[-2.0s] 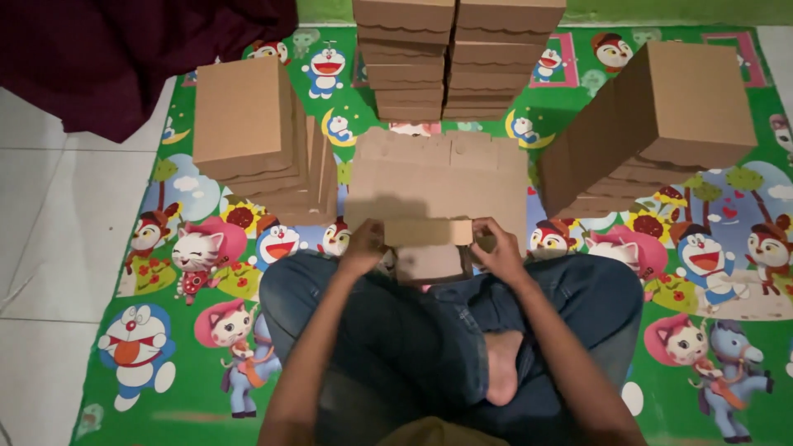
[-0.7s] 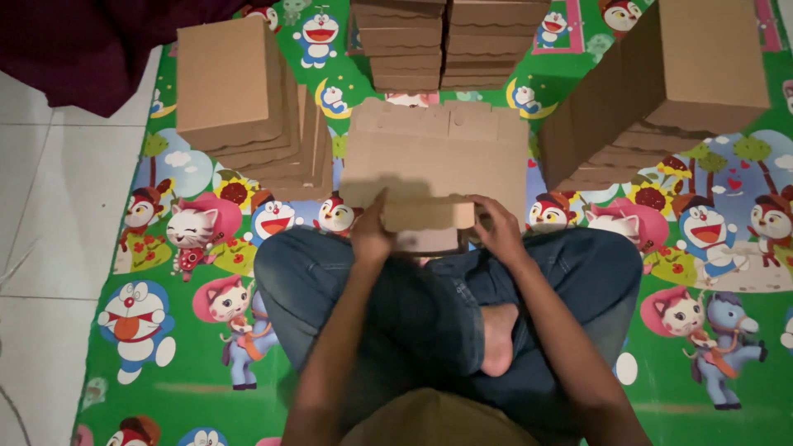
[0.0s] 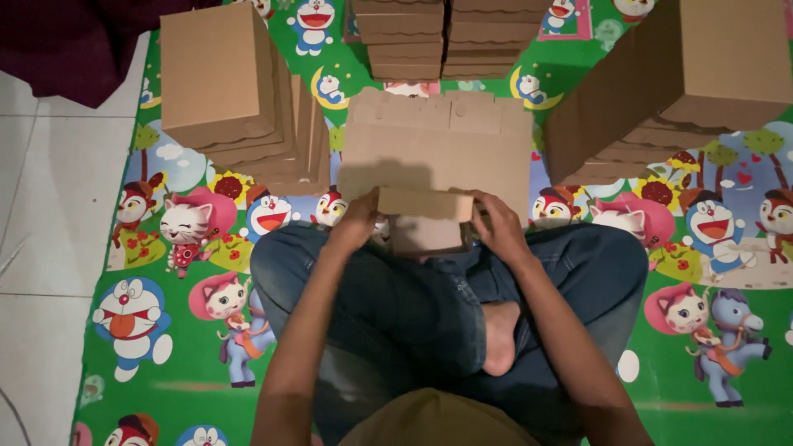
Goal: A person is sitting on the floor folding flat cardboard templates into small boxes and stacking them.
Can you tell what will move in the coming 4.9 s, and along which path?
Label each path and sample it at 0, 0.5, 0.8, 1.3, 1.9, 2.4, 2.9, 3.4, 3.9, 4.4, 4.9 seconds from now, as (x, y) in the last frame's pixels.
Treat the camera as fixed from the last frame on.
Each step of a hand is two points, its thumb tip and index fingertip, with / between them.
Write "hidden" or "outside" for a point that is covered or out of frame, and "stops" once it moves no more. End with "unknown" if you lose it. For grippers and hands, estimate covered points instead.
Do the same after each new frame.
small brown cardboard box: (426, 219) (427, 214) (435, 218) (434, 222) (435, 202) (423, 209) (418, 197) (425, 195) (422, 197) (414, 189) (423, 188)
left hand: (378, 208)/(386, 191) (378, 203)/(380, 197) (391, 225)/(396, 191) (389, 204)/(386, 200) (395, 198)/(386, 194) (378, 202)/(379, 202) (383, 200)/(374, 201) (392, 206)/(381, 208) (386, 207)/(375, 209) (386, 207)/(384, 208) (394, 202)/(391, 204)
right hand: (476, 213)/(471, 191) (477, 207)/(475, 185) (482, 209)/(477, 194) (482, 218)/(467, 198) (489, 192)/(485, 183) (472, 215)/(476, 186) (453, 208)/(468, 204) (396, 213)/(392, 207) (394, 215)/(391, 211) (464, 207)/(478, 204) (462, 210)/(464, 207)

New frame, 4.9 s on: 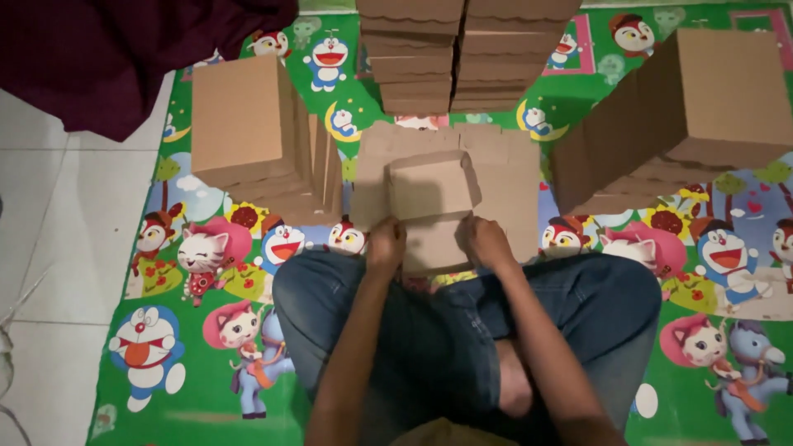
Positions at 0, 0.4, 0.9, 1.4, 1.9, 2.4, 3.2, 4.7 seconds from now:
small brown cardboard box: (432, 213) (439, 210) (447, 220) (442, 242) (441, 244) (444, 244) (454, 244) (502, 283)
left hand: (403, 227)/(401, 229) (409, 216)/(398, 212) (398, 208)/(400, 172) (396, 238)/(413, 224) (419, 254)/(405, 216) (424, 254)/(408, 227) (432, 244)/(411, 238) (499, 298)/(492, 283)
right hand: (471, 236)/(473, 232) (470, 215)/(482, 215) (492, 211)/(487, 188) (485, 248)/(468, 226) (481, 251)/(453, 237) (477, 258)/(466, 226) (480, 256)/(494, 224) (533, 268)/(544, 263)

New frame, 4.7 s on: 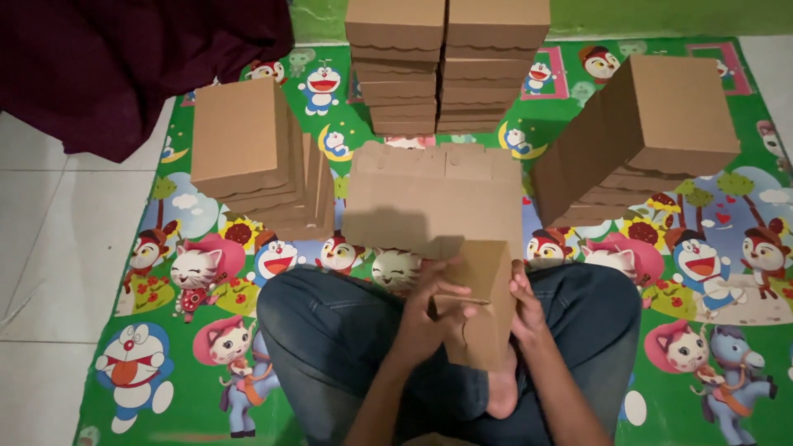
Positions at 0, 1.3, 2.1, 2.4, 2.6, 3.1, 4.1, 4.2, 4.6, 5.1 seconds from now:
small brown cardboard box: (478, 302) (457, 296) (474, 304) (473, 285) (471, 272) (141, 72) (211, 109) (212, 109) (197, 120) (197, 120)
left hand: (473, 316)/(466, 301) (446, 309)/(429, 299) (459, 320)/(456, 316) (468, 311)/(444, 259) (463, 300)/(436, 239) (145, 129)/(115, 134) (179, 129)/(162, 158) (180, 129)/(161, 158) (253, 226)/(200, 222) (408, 271)/(390, 235)
right hand: (510, 287)/(520, 283) (492, 284)/(504, 280) (500, 290)/(499, 250) (507, 276)/(507, 250) (511, 267)/(509, 250) (497, 261)/(489, 247) (491, 268)/(488, 251) (491, 269)/(488, 251) (493, 262)/(496, 242) (510, 253)/(523, 242)

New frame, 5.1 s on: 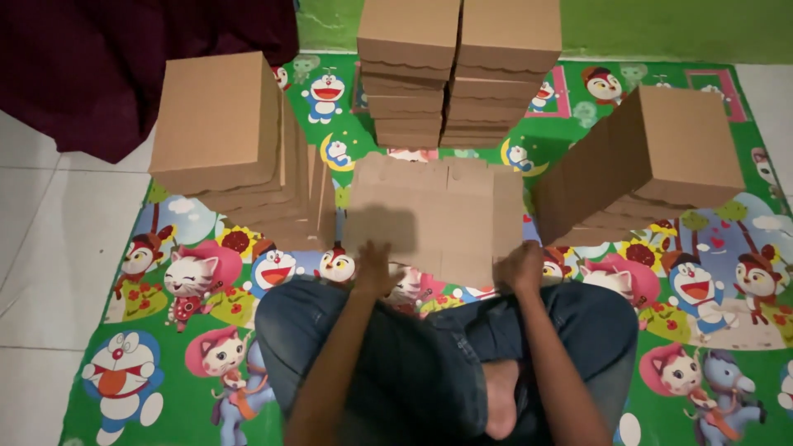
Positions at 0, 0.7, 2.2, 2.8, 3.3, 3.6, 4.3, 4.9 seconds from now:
flat cardboard box template: (435, 219) (431, 215) (424, 211) (427, 212) (431, 232) (435, 254) (421, 232) (407, 225)
left hand: (405, 273)/(388, 237) (422, 282)/(411, 256) (418, 277)/(417, 246) (380, 261)/(360, 242) (348, 252)/(343, 247) (345, 269)/(340, 260) (372, 277)/(350, 247) (374, 282)/(353, 253)
right hand: (505, 259)/(518, 248) (469, 271)/(471, 248) (464, 243)/(470, 234) (513, 240)/(516, 235) (529, 239)/(528, 237) (542, 260)/(544, 232) (480, 258)/(487, 228) (473, 255)/(476, 222)

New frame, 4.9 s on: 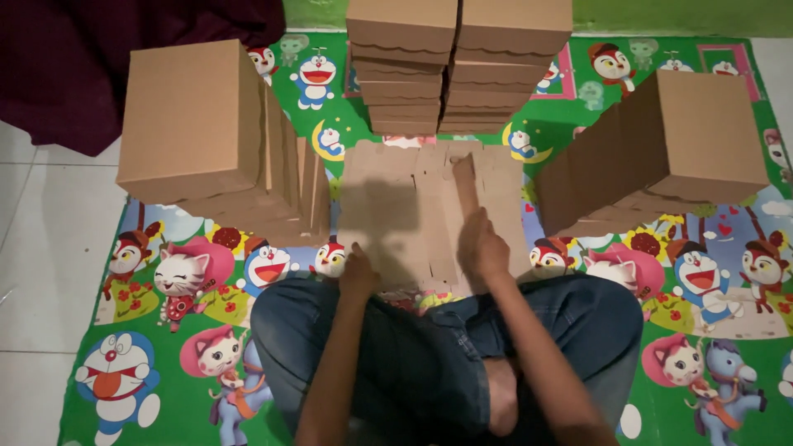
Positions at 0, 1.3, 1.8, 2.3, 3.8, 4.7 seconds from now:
flat cardboard box template: (415, 227) (408, 230) (401, 227) (402, 230) (423, 226) (435, 223)
left hand: (374, 274)/(352, 245) (430, 260)/(412, 216) (420, 263)/(409, 209) (436, 269)/(409, 214) (383, 265)/(363, 225) (384, 245)/(381, 250)
right hand: (477, 249)/(481, 214) (439, 284)/(437, 248) (440, 253)/(445, 221) (439, 242)/(440, 199) (485, 242)/(502, 213) (482, 239)/(500, 215)

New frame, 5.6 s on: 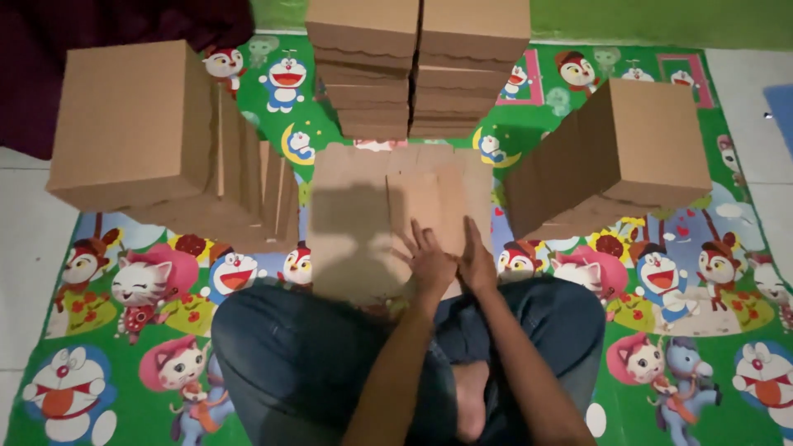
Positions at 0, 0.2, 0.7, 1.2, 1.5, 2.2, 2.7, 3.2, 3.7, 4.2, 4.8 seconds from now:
flat cardboard box template: (431, 230) (428, 232) (433, 230) (431, 233) (396, 242) (398, 249) (406, 257) (406, 247) (403, 235) (404, 248) (410, 236)
left hand: (433, 239)/(427, 232) (444, 254)/(430, 228) (445, 252)/(435, 225) (412, 243)/(398, 218) (343, 255)/(319, 243) (425, 338)/(423, 269) (437, 319)/(431, 271) (427, 272)/(428, 262) (443, 273)/(444, 247) (432, 310)/(432, 249) (392, 262)/(392, 245)
right hand: (457, 258)/(470, 216) (455, 261)/(455, 229) (446, 270)/(458, 231) (450, 272)/(453, 243) (443, 283)/(458, 241) (478, 281)/(473, 255) (463, 264)/(476, 259) (469, 263)/(474, 262) (451, 273)/(461, 272) (460, 272)/(464, 270) (463, 271)/(469, 272)

